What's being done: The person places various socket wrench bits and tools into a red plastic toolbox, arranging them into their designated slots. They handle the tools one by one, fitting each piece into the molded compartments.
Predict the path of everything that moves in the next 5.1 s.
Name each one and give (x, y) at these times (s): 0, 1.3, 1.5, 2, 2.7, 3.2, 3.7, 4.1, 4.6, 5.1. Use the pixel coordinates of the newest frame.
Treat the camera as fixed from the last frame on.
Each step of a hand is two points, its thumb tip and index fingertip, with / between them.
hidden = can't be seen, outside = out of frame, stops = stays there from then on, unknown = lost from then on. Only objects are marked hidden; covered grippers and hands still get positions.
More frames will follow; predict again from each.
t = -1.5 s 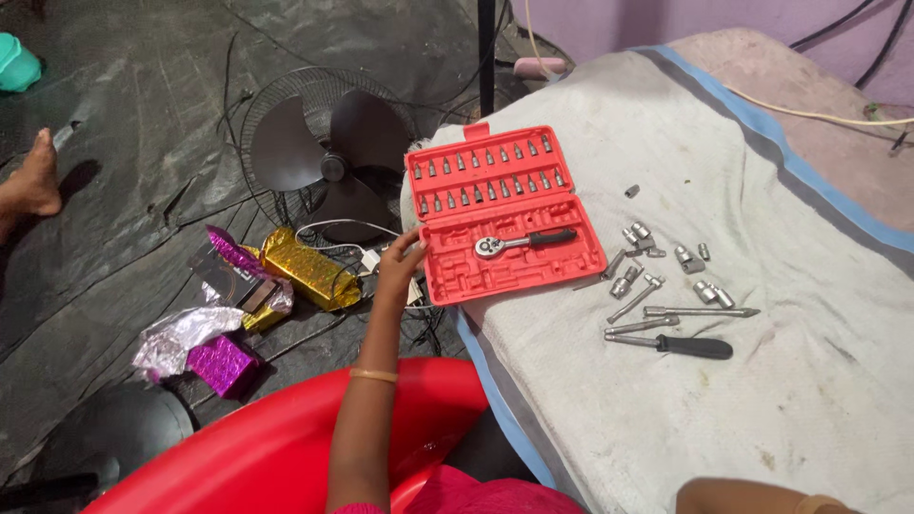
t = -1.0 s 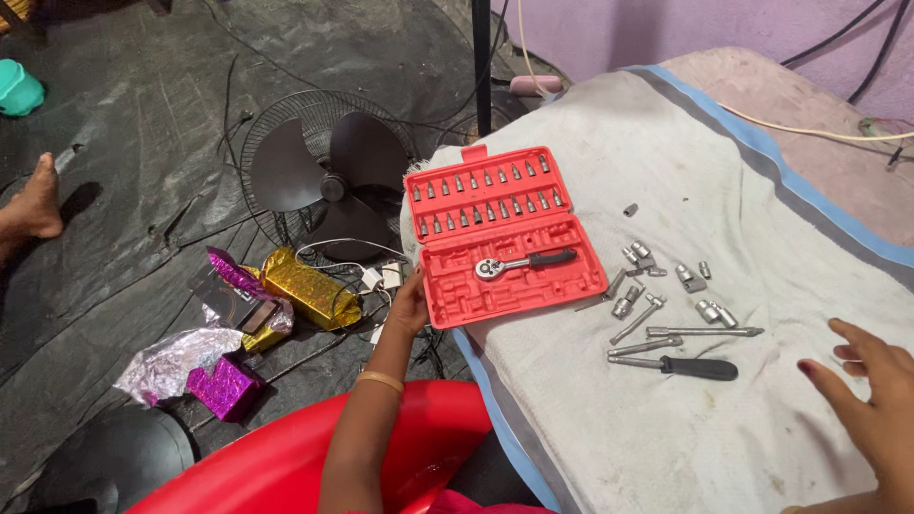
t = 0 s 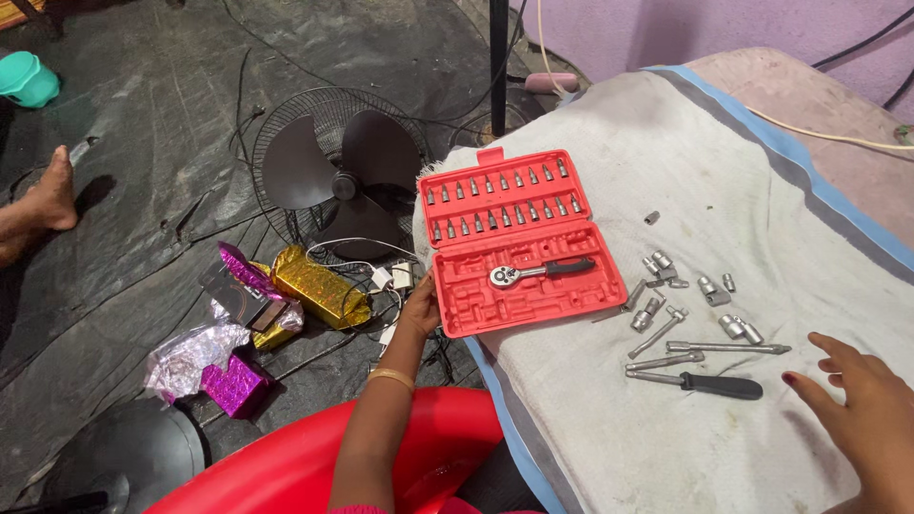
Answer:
wide steel socket: (731, 327) (731, 327) (731, 327) (731, 327) (733, 329) (733, 333) (746, 337) (734, 362) stops
slim steel socket adapter: (750, 331) (750, 331) (750, 331) hidden hidden hidden hidden (750, 328) (746, 332) (770, 329)
right hand: (783, 379)/(823, 344) (786, 382)/(819, 345) (783, 383)/(815, 345) (712, 366)/(736, 325) (716, 351)/(734, 321) (720, 334)/(738, 324) (730, 334)/(742, 335) (742, 348)/(766, 353) (738, 337)/(756, 332) (753, 327)/(759, 328)

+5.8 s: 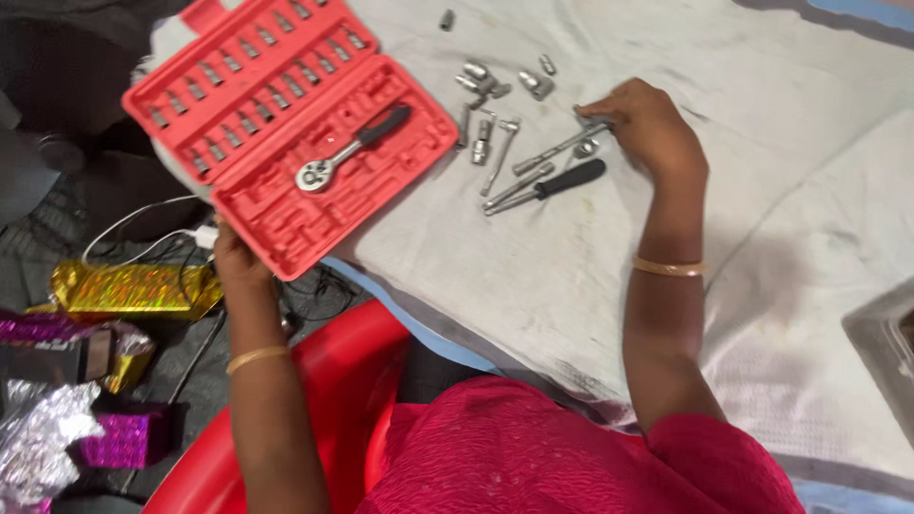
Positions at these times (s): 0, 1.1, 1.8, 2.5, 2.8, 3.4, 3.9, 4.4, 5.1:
black-handled socket driver: (550, 186) (533, 189) (361, 168) (372, 162) (377, 166) (379, 175) (388, 172) stops
sliding T-handle bar: (498, 160) (498, 160) (498, 160) (498, 160) (498, 160) (498, 160) (498, 160) (498, 160) (521, 166)
long flexible extension bar: (563, 146) (563, 146) (563, 146) (563, 146) (563, 146) (563, 146) (563, 146) (563, 146) (571, 182)
slim steel socket adapter: (584, 117) (583, 145) stops
left hand: (219, 212)/(239, 188) (237, 213)/(247, 177) (228, 212)/(225, 184) outside/(549, 471) outside/(582, 476) outside/(577, 474) (474, 314)/(493, 303) (544, 275)/(540, 231) (549, 218)/(545, 190)
right hand: (611, 120)/(586, 109) (535, 202)/(546, 182) (363, 175)/(345, 163) (393, 176)/(368, 166) (398, 181)/(369, 168) (407, 186)/(382, 159) (562, 111)/(559, 66) (542, 170)/(548, 116) (571, 190)/(569, 170)

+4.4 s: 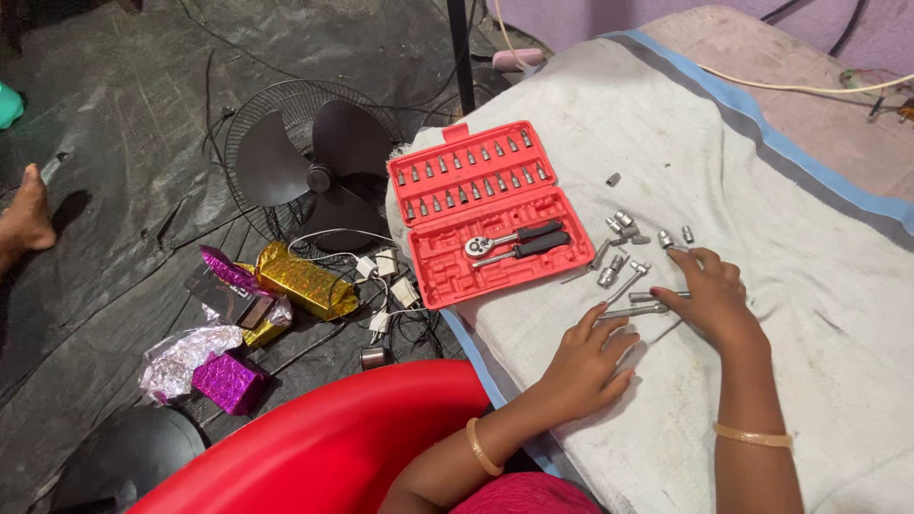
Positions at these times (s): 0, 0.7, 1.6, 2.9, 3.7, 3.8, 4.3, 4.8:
sliding T-handle bar: (623, 288) (638, 281) (614, 290) (634, 301) (610, 277) (610, 273) (620, 263) (559, 270)
long flexible extension bar: (660, 296) (679, 311) (674, 320) (694, 323) (677, 285) stops
left hand: (627, 377)/(637, 336) (648, 334)/(653, 308) (644, 334)/(636, 319) (627, 311)/(632, 303) (585, 269)/(613, 256) (585, 267)/(614, 254) (576, 267)/(608, 256) (557, 276)/(557, 257)
right hand: (654, 298)/(673, 259) (676, 325)/(680, 309) (703, 331)/(692, 321) (719, 330)/(716, 317) (655, 280)/(659, 269) (633, 288)/(641, 271) (630, 276)/(627, 260) (578, 274)/(575, 264)

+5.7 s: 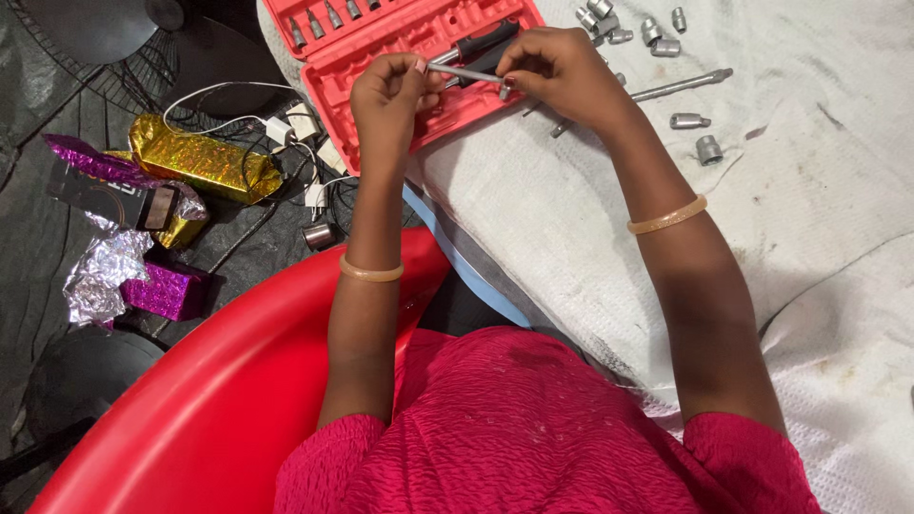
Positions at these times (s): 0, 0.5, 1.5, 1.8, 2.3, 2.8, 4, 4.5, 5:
sliding T-handle bar: (468, 74) (476, 82) (476, 84) (476, 79) (476, 86) (479, 84) (496, 78) (491, 72) (491, 72)
left hand: (417, 62)/(423, 62) (442, 96)/(427, 100) (448, 102)/(446, 97) (447, 98)/(445, 92) (451, 101)/(453, 92) (465, 93)/(465, 83) (447, 101)/(443, 100) (434, 86)/(439, 78) (358, 89)/(360, 73)
right hand: (505, 78)/(501, 71) (522, 65)/(507, 58) (517, 77)/(513, 68) (510, 72)/(505, 59) (514, 77)/(508, 68) (500, 91)/(500, 88) (566, 81)/(534, 48) (615, 56)/(599, 34) (670, 34)/(669, 31)

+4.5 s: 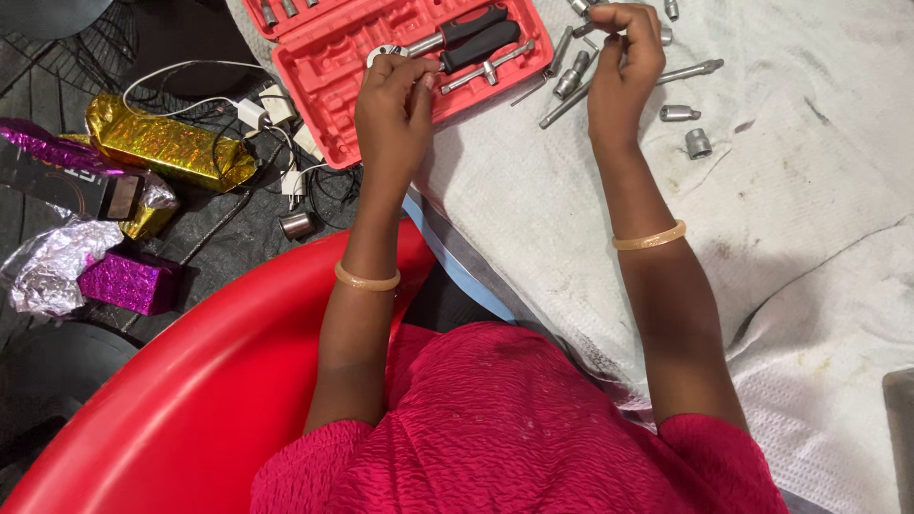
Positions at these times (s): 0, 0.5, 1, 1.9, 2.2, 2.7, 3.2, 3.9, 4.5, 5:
long flexible extension bar: (671, 76) (671, 76) (709, 72) (338, 109) (335, 116) (388, 113) (393, 116) (395, 122) (404, 128) (404, 128)
short steel extension bar: (567, 103) (567, 103) (567, 103) (567, 103) (567, 103) (567, 103) (567, 103) (570, 94) (561, 98) (496, 35)
left hand: (425, 71)/(430, 62) (343, 74)/(344, 56) (237, 103)/(241, 88) (280, 126)/(310, 99) (304, 130)/(316, 91) (355, 132)/(346, 100) (329, 144)/(308, 86) (332, 150)/(320, 94) (338, 132)/(315, 81) (326, 120)/(308, 98)
right hand: (612, 42)/(597, 19) (668, 20)/(668, 17) (726, 46)/(727, 31) (406, 90)/(398, 81) (426, 99)/(397, 95) (469, 65)/(450, 64) (709, 34)/(699, 21) (603, 79)/(600, 61) (607, 106)/(605, 81) (531, 32)/(538, 21)

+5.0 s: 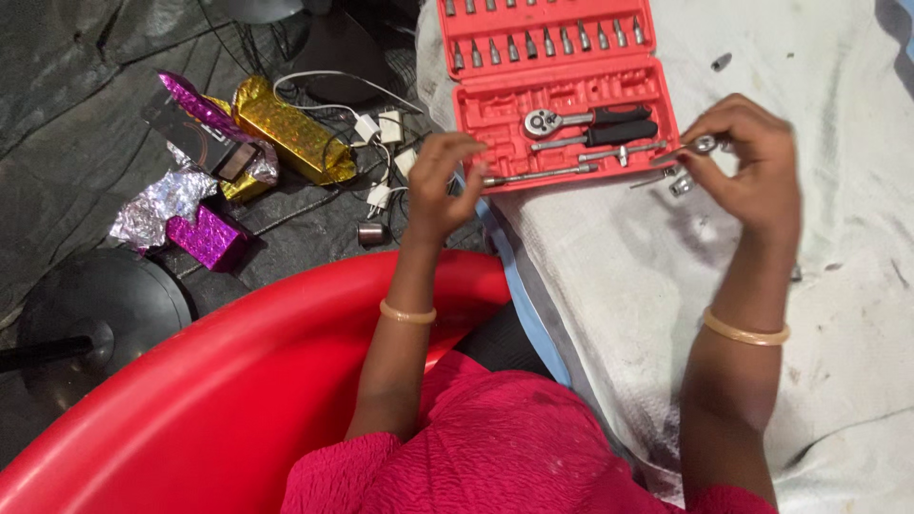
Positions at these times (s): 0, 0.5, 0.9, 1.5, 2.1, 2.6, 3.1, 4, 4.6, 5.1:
short steel extension bar: (685, 148) (520, 160) (519, 170) (537, 193) stops
left hand: (485, 162)/(483, 142) (513, 157)/(500, 133) (514, 161)/(512, 159) (502, 191)/(509, 180) (485, 195)/(491, 187) (493, 233)/(499, 194) (506, 251)/(501, 197) (498, 244)/(494, 193) (509, 237)/(499, 193) (514, 242)/(499, 189)
right hand: (682, 150)/(690, 143) (514, 169)/(514, 142) (550, 169)/(539, 154) (554, 188)/(553, 173) (563, 186)/(549, 179) (561, 179)/(554, 177) (572, 180)/(573, 167) (568, 188)/(557, 178) (565, 190)/(556, 179) (560, 186)/(556, 178)

